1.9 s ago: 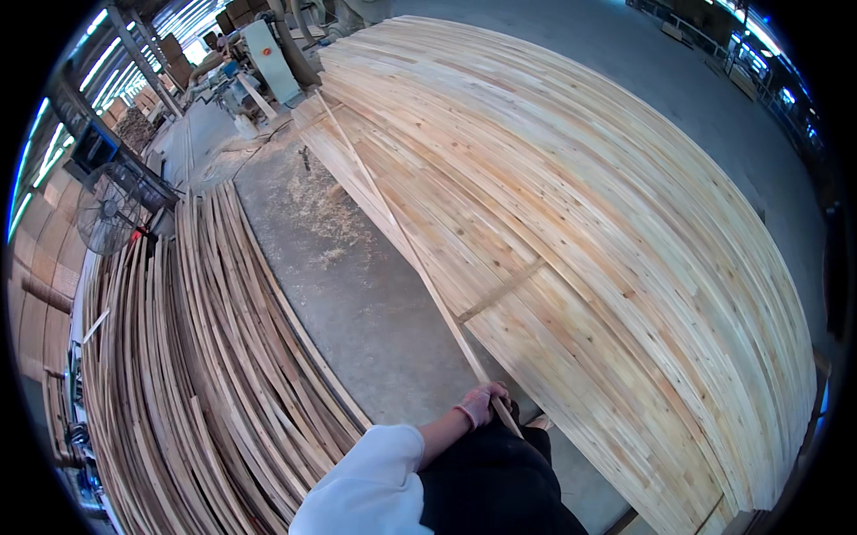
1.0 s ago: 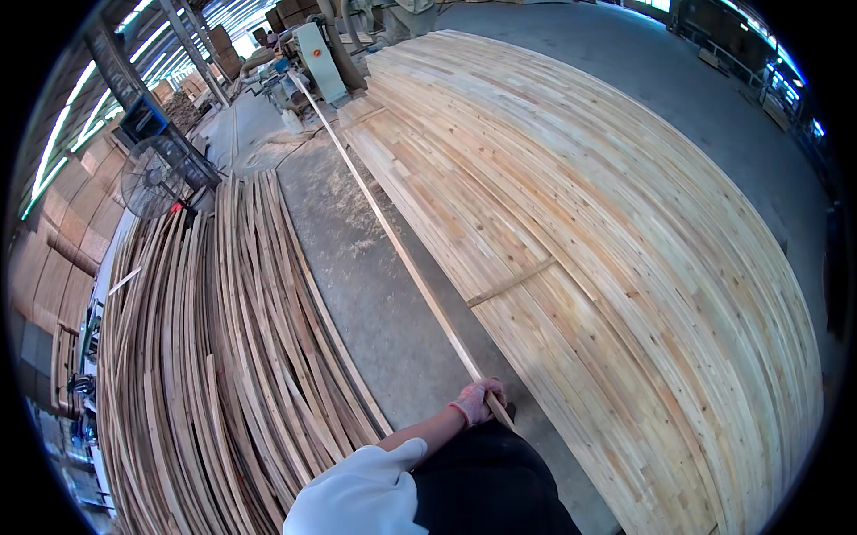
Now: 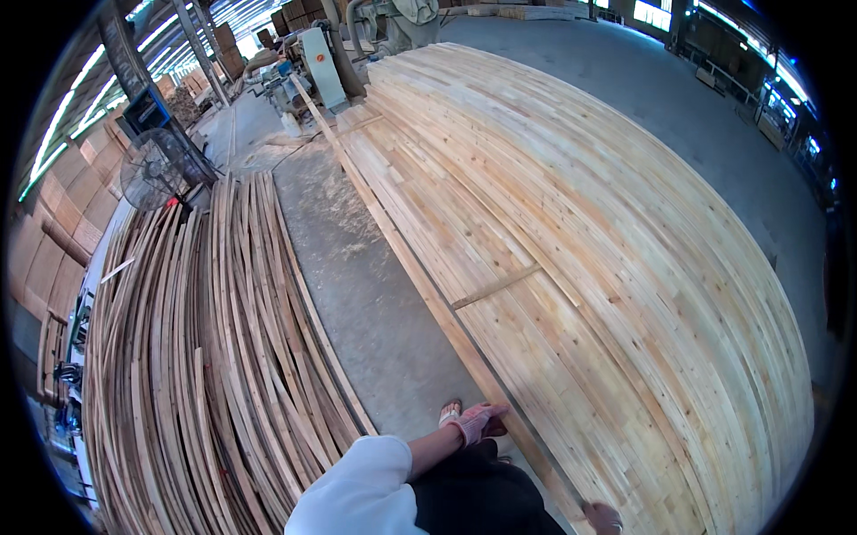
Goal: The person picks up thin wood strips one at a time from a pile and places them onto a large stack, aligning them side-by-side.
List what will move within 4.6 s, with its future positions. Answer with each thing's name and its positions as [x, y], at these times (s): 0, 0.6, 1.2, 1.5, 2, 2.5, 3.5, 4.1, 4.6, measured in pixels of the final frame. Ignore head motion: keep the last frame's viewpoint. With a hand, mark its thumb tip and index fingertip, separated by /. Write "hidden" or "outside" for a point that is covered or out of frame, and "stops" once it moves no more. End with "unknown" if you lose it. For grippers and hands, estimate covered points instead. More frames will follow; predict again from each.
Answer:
long thin wood strip: [439, 310] [391, 226] [419, 242] [417, 260] [404, 201] [303, 93] stops
long thin wood strip: hidden hidden hidden hidden hidden [590, 315] [502, 293] [446, 283] [424, 276]
left hand: [505, 406]/[507, 407] [407, 239]/[412, 241] [483, 384]/[504, 394] [461, 351]/[468, 360] [461, 362]/[464, 381] [421, 340]/[430, 355] [487, 348]/[492, 357] [496, 360]/[495, 363] [480, 352]/[478, 356]
right hand: [584, 505]/[591, 510] [631, 526]/[635, 526] [514, 368]/[524, 369] [503, 381]/[515, 386] [485, 370]/[486, 373] [594, 367]/[601, 373] [576, 427]/[579, 427] outside outside/[560, 531]

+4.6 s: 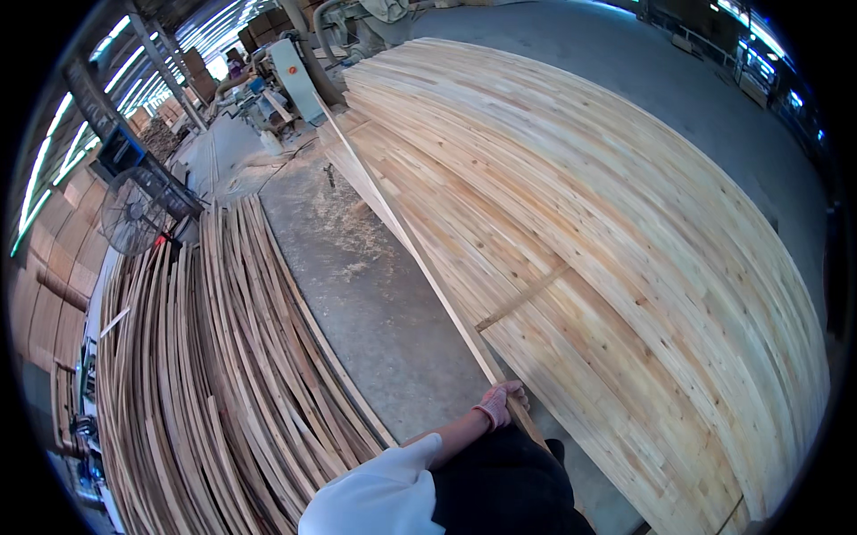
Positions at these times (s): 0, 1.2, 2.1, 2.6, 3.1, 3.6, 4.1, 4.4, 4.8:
long thin wood strip: [450, 308] [471, 354] [409, 252] [430, 249] [469, 287] [446, 205] [404, 108] stops
long thin wood strip: hidden hidden hidden hidden hidden hidden [668, 257] [643, 255] [568, 312]
left hand: [519, 382]/[518, 387] [550, 456]/[555, 457] [416, 261]/[424, 263] [538, 438]/[563, 438] [461, 346]/[472, 352] [503, 364]/[507, 372] [481, 335]/[504, 340] [505, 346]/[526, 354] [551, 330]/[565, 337]
right hand: outside [571, 475]/[573, 475] [666, 503]/[662, 511] [570, 393]/[575, 398] [578, 443]/[584, 446] [565, 395]/[566, 393] [711, 328]/[728, 314] [710, 340]/[720, 330] [658, 415]/[657, 409]

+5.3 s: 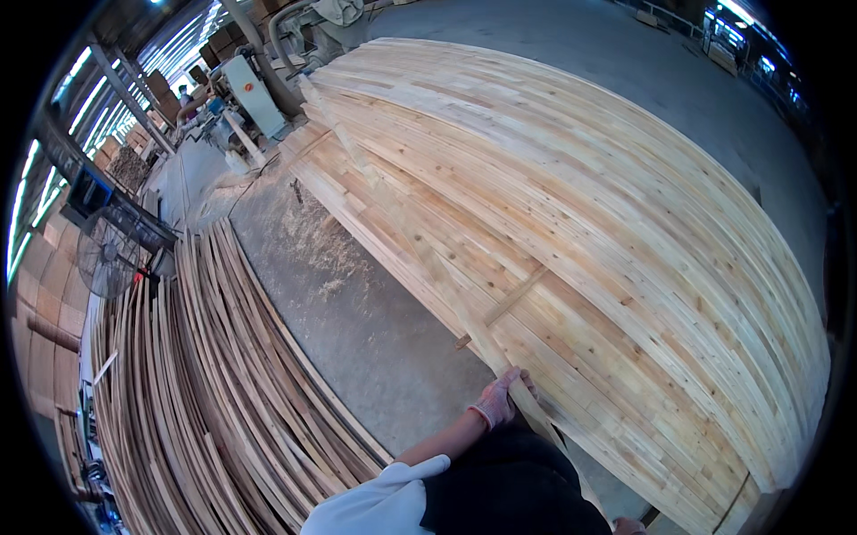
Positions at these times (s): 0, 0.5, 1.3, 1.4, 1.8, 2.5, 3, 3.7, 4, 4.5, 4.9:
long thin wood strip: [455, 302] [394, 367] [462, 413] [466, 420] [483, 449] [377, 371] [352, 286] [405, 318] [378, 289] [313, 208] [277, 123]
left hand: [517, 369]/[524, 375] [480, 394]/[488, 398] [531, 468]/[541, 469] [529, 462]/[543, 466] [507, 436]/[516, 435] [461, 391]/[469, 384] [414, 320]/[428, 317] [412, 342]/[429, 348] [441, 365]/[459, 369] [414, 342]/[431, 346] [472, 364]/[496, 365]
right hand: [608, 529]/[610, 521] outside [556, 493]/[565, 472] [554, 492]/[560, 468] outside/[654, 532] outside [596, 484]/[620, 469] [587, 469]/[594, 473] [527, 439]/[536, 434] [572, 402]/[584, 385] [697, 319]/[709, 296]

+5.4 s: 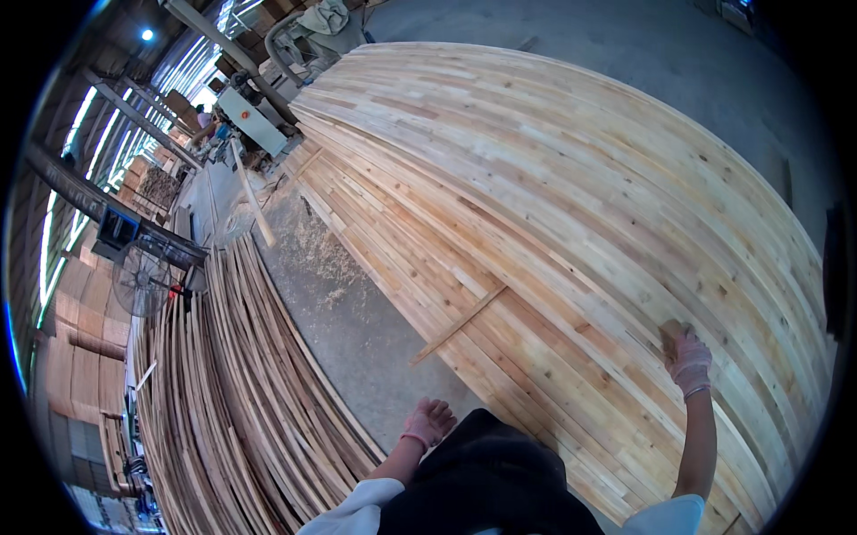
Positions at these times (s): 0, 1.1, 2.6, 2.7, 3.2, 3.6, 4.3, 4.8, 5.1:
long thin wood strip: [516, 243] [431, 344] [340, 438] [328, 435] [288, 428] [279, 439] [152, 496] hidden hidden
left hand: [426, 400]/[438, 402] [469, 397]/[479, 404] [368, 456]/[375, 457] [357, 451]/[365, 452] [344, 484]/[319, 463] [326, 455]/[328, 450] [152, 489]/[144, 487] [276, 533]/[280, 526] [262, 486]/[257, 477]
right hand: [667, 361]/[681, 338] outside outside outside [359, 500]/[372, 486] [311, 500]/[310, 483] [362, 495]/[373, 485] [451, 523]/[465, 520] [441, 510]/[451, 507]

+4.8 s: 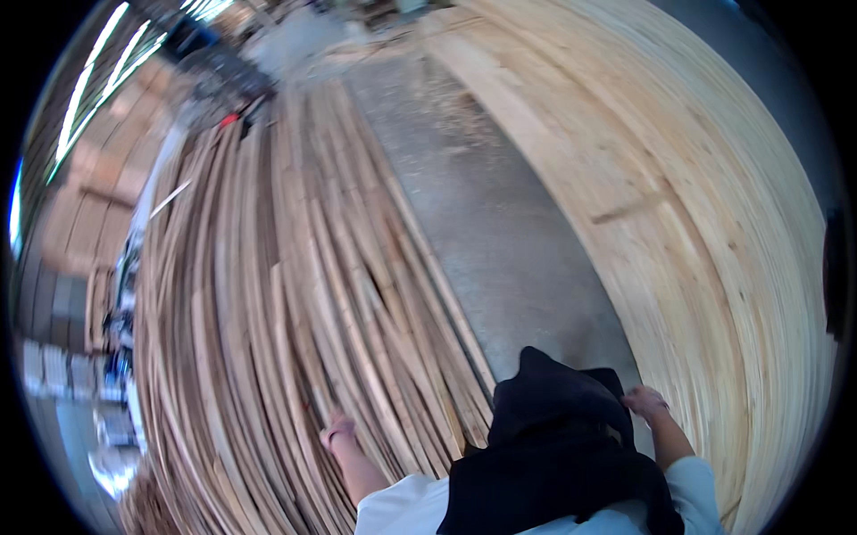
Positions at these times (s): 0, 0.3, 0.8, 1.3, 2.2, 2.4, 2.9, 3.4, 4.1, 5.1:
long thin wood strip: hidden hidden hidden [755, 254] [726, 185] [703, 211] [633, 189] [569, 180] [598, 214] [538, 81]
left hand: [320, 432]/[326, 422] [331, 355]/[323, 341] [639, 317]/[640, 320] [681, 279]/[676, 283] [684, 278]/[684, 283] [700, 268]/[702, 275] [673, 253]/[678, 262] [642, 254]/[644, 261] [653, 332]/[658, 348] [514, 85]/[532, 89]
right hand: [625, 401]/[631, 400] [608, 388]/[613, 386] [639, 385]/[642, 382] [769, 321]/[780, 318] [775, 312]/[784, 308] [752, 340]/[755, 336] [697, 441]/[703, 436] [661, 473]/[670, 471] [665, 370]/[684, 349] [716, 325]/[711, 342]

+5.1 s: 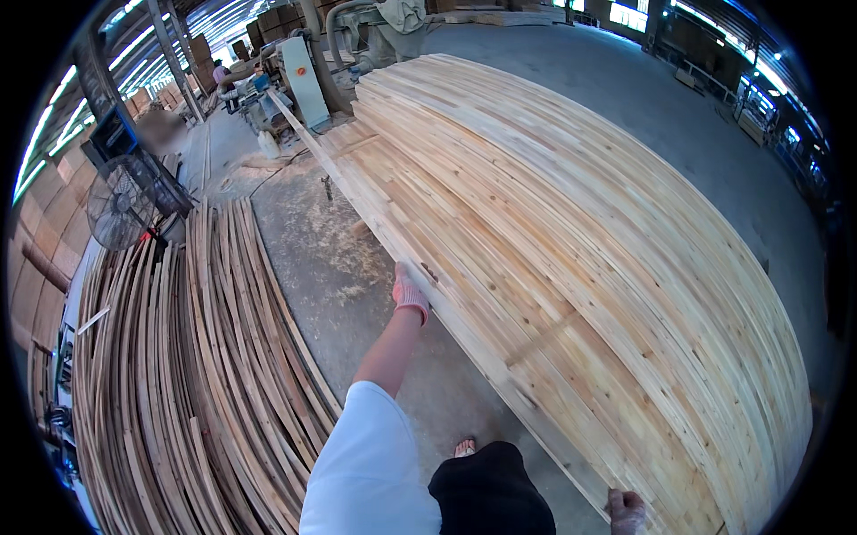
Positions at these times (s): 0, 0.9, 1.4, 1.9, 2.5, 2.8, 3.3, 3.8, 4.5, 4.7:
long thin wood strip: [418, 273] [427, 303] [413, 225] [343, 102] [343, 102] [343, 102] [343, 102] [343, 102] hidden hidden
long thin wood strip: hidden hidden [655, 326] [655, 326] [658, 331] [643, 326] [628, 304] [577, 319] [476, 341] [456, 346]
left hand: [399, 262]/[420, 264] [439, 351]/[453, 358] [481, 377]/[483, 384] [523, 379]/[542, 391] [542, 385]/[545, 400] [528, 391]/[534, 404] [540, 397]/[544, 406] [609, 370]/[616, 378] [537, 400]/[542, 407] [520, 411]/[525, 417]
right hand: [615, 492]/[614, 499] [555, 462]/[559, 468] [561, 433]/[557, 431] [639, 433]/[630, 438] [701, 373]/[709, 369] [690, 381]/[702, 373] [695, 385]/[706, 374] [654, 425]/[660, 410] outside outside

